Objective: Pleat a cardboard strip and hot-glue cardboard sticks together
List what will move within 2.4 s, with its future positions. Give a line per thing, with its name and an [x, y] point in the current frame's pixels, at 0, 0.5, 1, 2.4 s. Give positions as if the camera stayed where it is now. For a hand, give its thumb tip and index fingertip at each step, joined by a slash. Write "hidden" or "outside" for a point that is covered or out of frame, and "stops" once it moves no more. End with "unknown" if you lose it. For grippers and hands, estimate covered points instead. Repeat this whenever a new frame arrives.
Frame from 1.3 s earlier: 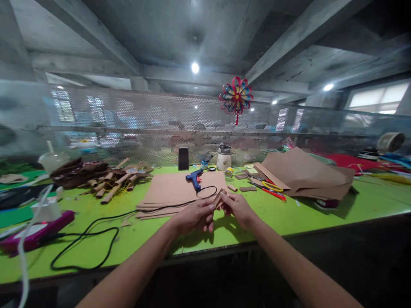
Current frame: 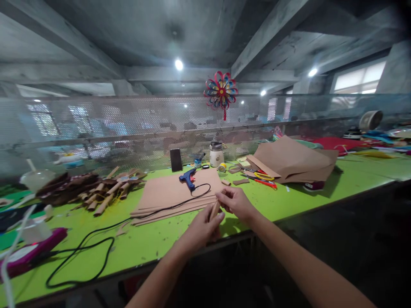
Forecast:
pleated brown cardboard strip: [215, 212] [218, 208] [222, 207] [228, 220]
left hand: [215, 218]/[212, 214] [209, 211]/[211, 220] [212, 213]/[212, 226] [215, 229]/[215, 242]
right hand: [203, 195]/[211, 204] [205, 196]/[208, 205] [210, 194]/[211, 205] [221, 206]/[214, 207]

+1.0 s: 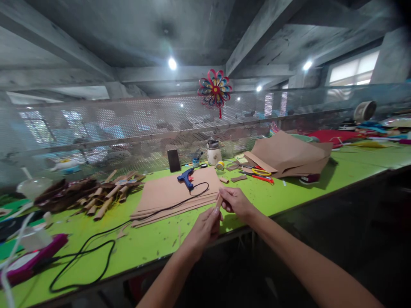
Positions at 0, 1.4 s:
pleated brown cardboard strip: [218, 204] [224, 216]
left hand: [209, 210]/[209, 223] [211, 226]/[213, 238]
right hand: [206, 192]/[208, 203] [216, 203]/[210, 205]

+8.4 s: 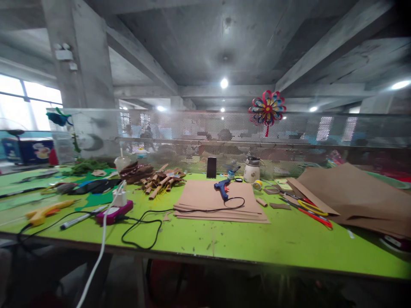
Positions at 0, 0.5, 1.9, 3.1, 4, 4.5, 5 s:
pleated brown cardboard strip: hidden outside [257, 282] [254, 289] [242, 232] [236, 215] [227, 207]

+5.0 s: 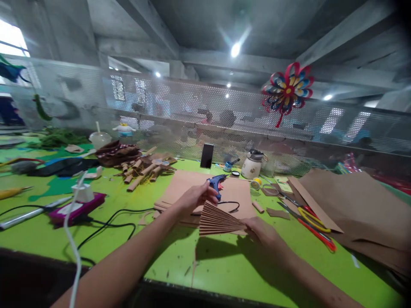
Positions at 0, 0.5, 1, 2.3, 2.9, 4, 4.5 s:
pleated brown cardboard strip: [220, 222] [224, 225] [223, 234] [227, 233] [227, 232] [219, 235] [212, 239]
yellow thread spool: [256, 183] [256, 183] [256, 183] [256, 183] [256, 183] hidden [264, 180]
left hand: [197, 183]/[206, 197] [211, 236]/[204, 229] [214, 232]/[209, 234] [216, 236]/[213, 234] [215, 236]/[211, 239] [219, 243]/[215, 229] [216, 217]/[219, 206]
right hand: [236, 232]/[226, 225] [221, 231]/[219, 234] [239, 211]/[236, 211] [220, 239]/[223, 238] [219, 239]/[222, 240] [236, 182]/[238, 181] [255, 183]/[251, 175]

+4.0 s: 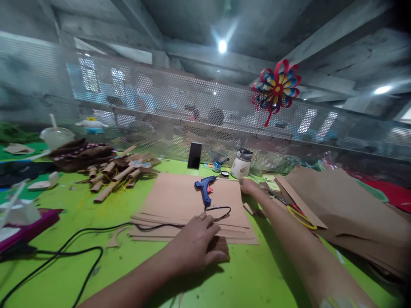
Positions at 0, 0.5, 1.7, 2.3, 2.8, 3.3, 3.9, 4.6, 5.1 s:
pleated brown cardboard strip: [212, 249] [205, 255] stops
yellow thread spool: hidden [256, 181] [227, 221] [217, 217] [204, 193] [193, 184] [218, 206] [234, 199] [272, 188]
left hand: [213, 259]/[208, 241] [209, 229]/[212, 214] [209, 234]/[217, 213] [202, 229]/[210, 209] [189, 203]/[192, 189] [182, 188]/[184, 181] [205, 223]/[209, 198] [199, 209]/[200, 217] [197, 200]/[193, 206]
right hand: [227, 183]/[228, 181] [250, 186]/[245, 177] [257, 199]/[252, 207] [320, 195]/[312, 200] [328, 194]/[322, 199] [320, 211]/[316, 218] [207, 228]/[201, 193] [226, 215]/[215, 191] [261, 197]/[254, 181]

